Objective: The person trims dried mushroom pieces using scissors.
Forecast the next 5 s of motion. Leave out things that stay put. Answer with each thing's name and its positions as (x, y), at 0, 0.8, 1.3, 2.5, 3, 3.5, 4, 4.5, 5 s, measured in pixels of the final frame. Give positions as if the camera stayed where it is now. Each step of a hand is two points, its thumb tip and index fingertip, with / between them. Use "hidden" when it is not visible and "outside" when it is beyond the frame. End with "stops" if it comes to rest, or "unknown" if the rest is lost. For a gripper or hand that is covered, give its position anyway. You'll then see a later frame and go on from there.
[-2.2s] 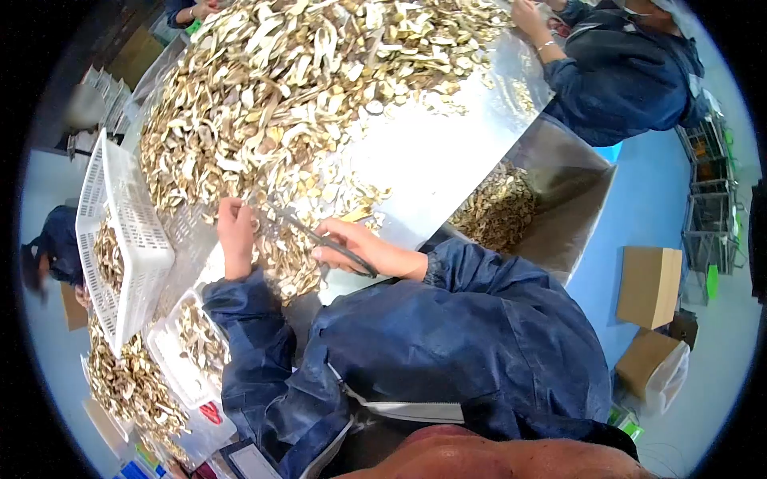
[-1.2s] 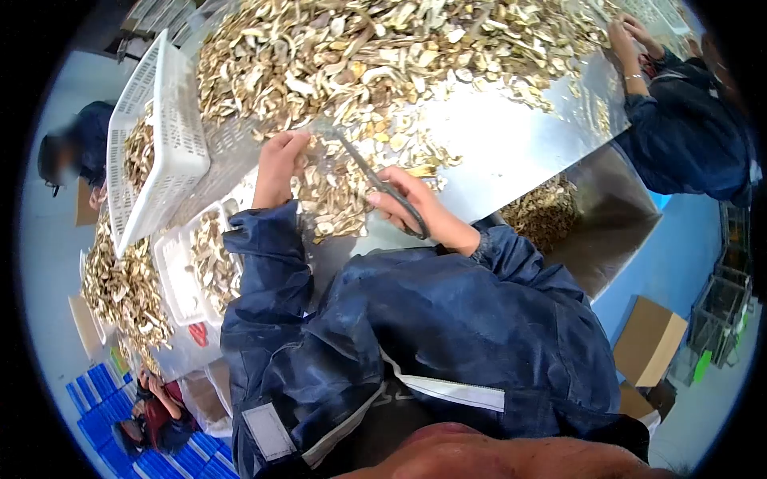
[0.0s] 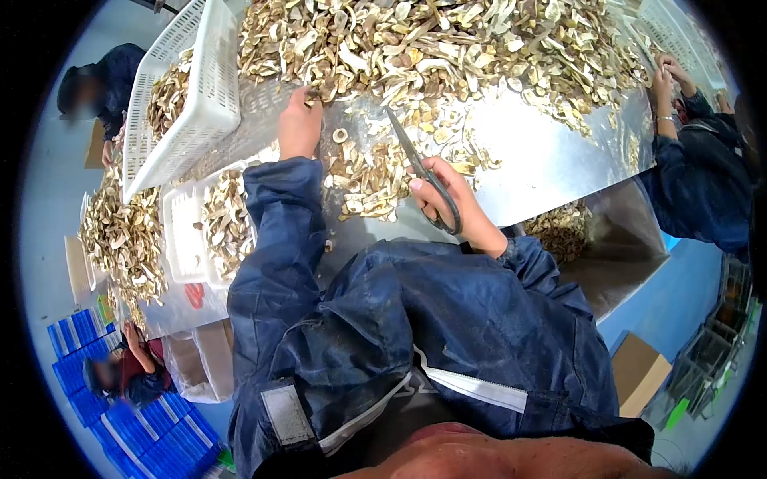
black metal scissors: (422, 171) (420, 171) (420, 171) (422, 172) (418, 170) (405, 180) (394, 189) (412, 171) (415, 170)
small brown mushroom piece: (312, 97) (303, 130) (285, 143) hidden hidden hidden hidden hidden hidden
pale dried mushroom slice: hidden hidden hidden (310, 101) (304, 120) (341, 138) (346, 145) (295, 134) hidden
left hand: (315, 100)/(307, 92) (316, 130)/(301, 129) (277, 125)/(283, 123) (313, 93)/(306, 94) (301, 126)/(306, 130) (327, 145)/(333, 141) (346, 157)/(348, 155) (294, 115)/(300, 111) (304, 123)/(297, 122)
right hand: (414, 183)/(410, 177) (408, 182)/(409, 175) (408, 182)/(408, 175) (410, 182)/(411, 177) (406, 182)/(406, 176) (388, 197)/(398, 181) (385, 204)/(397, 186) (398, 178)/(402, 179) (404, 181)/(407, 177)

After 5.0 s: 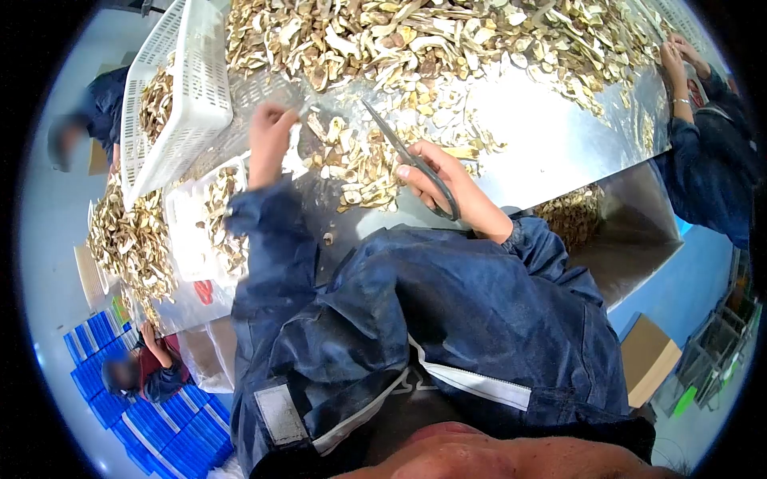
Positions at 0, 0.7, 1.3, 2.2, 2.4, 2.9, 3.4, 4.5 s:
black metal scissors: (411, 159) (412, 161) (421, 155) (416, 160) (416, 161) (384, 188) (381, 184) (399, 167)
small white mushroom piece: hidden hidden (304, 96) (294, 144) (296, 145) (302, 132) (327, 134) (286, 130)
left hand: (294, 114)/(288, 114) (330, 128)/(317, 114) (315, 99)/(305, 86) (279, 131)/(304, 117) (281, 134)/(306, 115) (284, 133)/(283, 99) (318, 138)/(313, 111) (280, 118)/(279, 108)
right hand: (399, 172)/(404, 167) (399, 174)/(402, 169) (411, 168)/(411, 163) (404, 173)/(403, 166) (404, 172)/(403, 165) (368, 207)/(384, 185) (370, 200)/(384, 183) (383, 178)/(389, 180)

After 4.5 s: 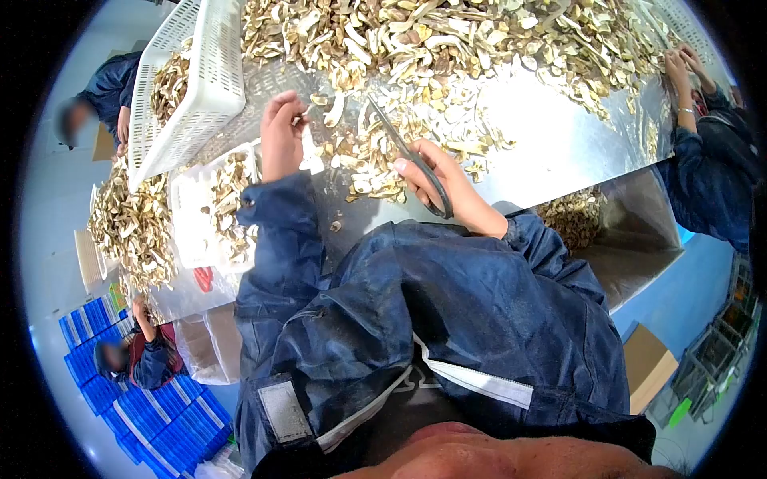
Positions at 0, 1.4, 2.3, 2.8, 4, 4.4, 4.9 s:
black metal scissors: (411, 157) (403, 185) (400, 184) (422, 155) (417, 164) (404, 181) (394, 177)
small white mushroom piece: (300, 117) (344, 152) (341, 145) hidden hidden hidden hidden
curved white mushroom slice: (334, 111) (334, 111) (334, 111) (334, 111) (321, 124) (331, 128) (349, 145)
left hand: (295, 105)/(294, 95) (348, 153)/(337, 151) (335, 153)/(337, 148) (332, 110)/(327, 106) (307, 108)/(310, 108) (313, 118)/(312, 121) (340, 140)/(338, 143)
right hand: (395, 166)/(400, 169) (390, 203)/(401, 183) (390, 197)/(404, 181) (411, 162)/(414, 164) (403, 173)/(408, 170) (387, 195)/(397, 180) (384, 191)/(393, 183)

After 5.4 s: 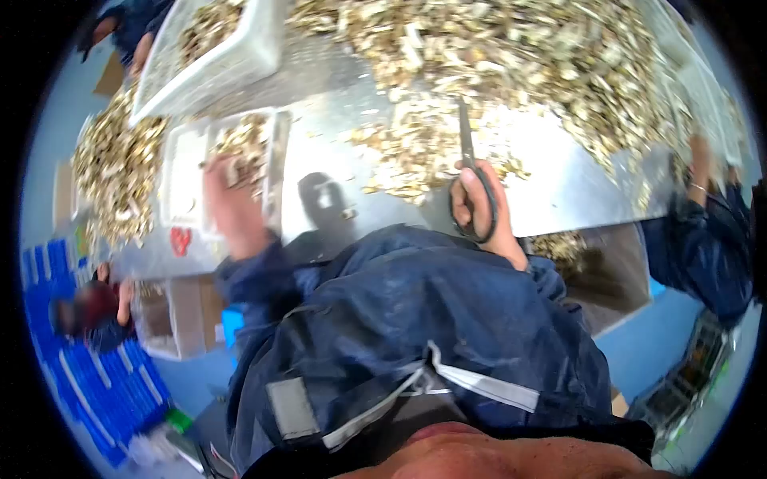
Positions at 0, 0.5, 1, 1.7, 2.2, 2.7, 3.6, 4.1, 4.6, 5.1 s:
black metal scissors: (470, 174) (532, 202) (524, 213) (321, 242) (358, 226) (360, 226) (359, 227) (357, 223) (353, 224) (334, 233)
small heap of mushroom trimmings: (422, 150) (422, 150) (422, 150) (448, 131) (479, 123) (566, 179) hidden hidden hidden hidden
left hand: (223, 168)/(228, 157) (407, 131)/(392, 100) (433, 153)/(429, 121) (294, 221)/(310, 219) (339, 201)/(351, 203) (337, 198)/(354, 201) (336, 200)/(352, 202) (332, 201)/(350, 201) (333, 203)/(352, 204) (313, 218)/(331, 216)
right hand: (467, 171)/(457, 171) (534, 197)/(522, 187) (511, 215)/(512, 197) (384, 238)/(394, 200) (462, 176)/(470, 164) (547, 191)/(554, 184) (564, 143)/(575, 135) (568, 163)/(577, 152) (623, 195)/(629, 196) (368, 209)/(355, 188)

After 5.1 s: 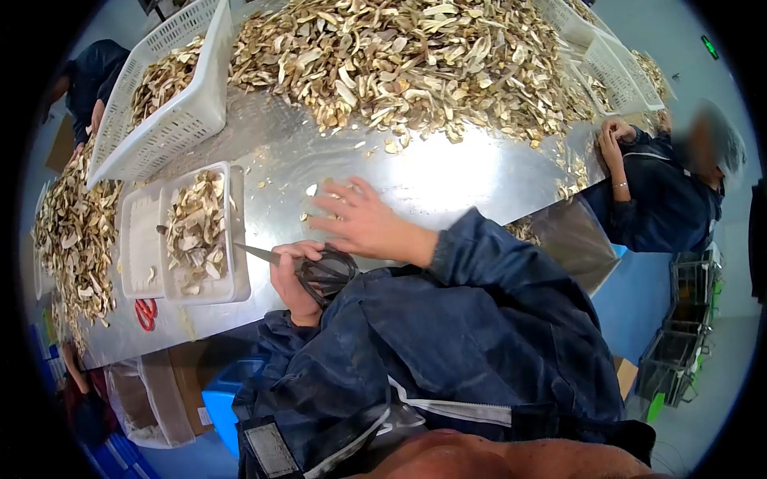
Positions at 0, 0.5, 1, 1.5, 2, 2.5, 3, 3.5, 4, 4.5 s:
black metal scissors: (306, 267) (309, 260) (387, 195) (516, 164) (509, 158) (511, 160) (487, 170) (395, 185) (388, 194) (391, 185)
narrow cream mushroom slice: hidden hidden hidden hidden hidden hidden (355, 102) (341, 161) (353, 169) (331, 186)
left hand: (282, 255)/(299, 252) (284, 245)/(302, 245) (376, 173)/(384, 173) (463, 155)/(474, 142) (433, 73)/(436, 66) (439, 74)/(432, 66) (364, 119)/(364, 114) (340, 163)/(345, 158) (352, 168)/(356, 170) (327, 164)/(337, 164)
right hand: (332, 240)/(317, 221) (387, 153)/(389, 140) (376, 231)/(378, 201) (490, 171)/(497, 161) (486, 174)/(486, 161) (486, 174)/(487, 159) (467, 176)/(469, 163) (391, 205)/(402, 185) (388, 217)/(394, 198) (405, 199)/(409, 184)

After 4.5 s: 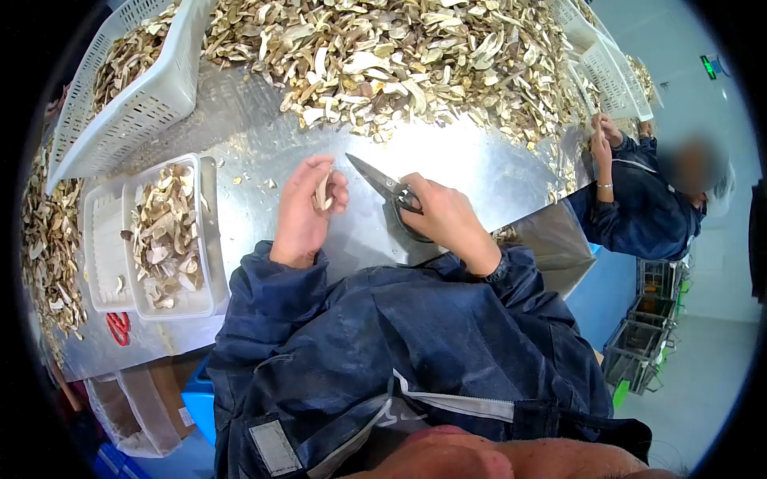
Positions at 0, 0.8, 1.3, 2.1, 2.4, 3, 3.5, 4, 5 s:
black metal scissors: (395, 195) (403, 204) (403, 204) (408, 194) (399, 209) (398, 221) (414, 200) (427, 196) (427, 196)
narrow cream mushroom slice: (324, 190) (319, 195) (332, 197) (313, 194) (330, 200) (344, 209) (331, 207) (331, 204) (334, 209)
broad white mushroom slice: hidden (367, 47) (343, 145) (312, 152) (335, 170) (344, 182) (342, 180) (339, 186) (336, 194)
left hand: (320, 165)/(331, 164) (324, 164)/(324, 167) (331, 160)/(337, 159) (309, 164)/(310, 158) (333, 170)/(336, 169) (355, 189)/(356, 191) (338, 177)/(348, 168) (335, 174)/(341, 170) (342, 175)/(345, 168)
right hand: (404, 205)/(409, 188) (368, 59)/(373, 47) (347, 158)/(357, 154) (407, 217)/(405, 184) (388, 227)/(390, 206) (397, 236)/(395, 221) (421, 213)/(425, 191) (433, 134)/(441, 130) (417, 127)/(422, 131)

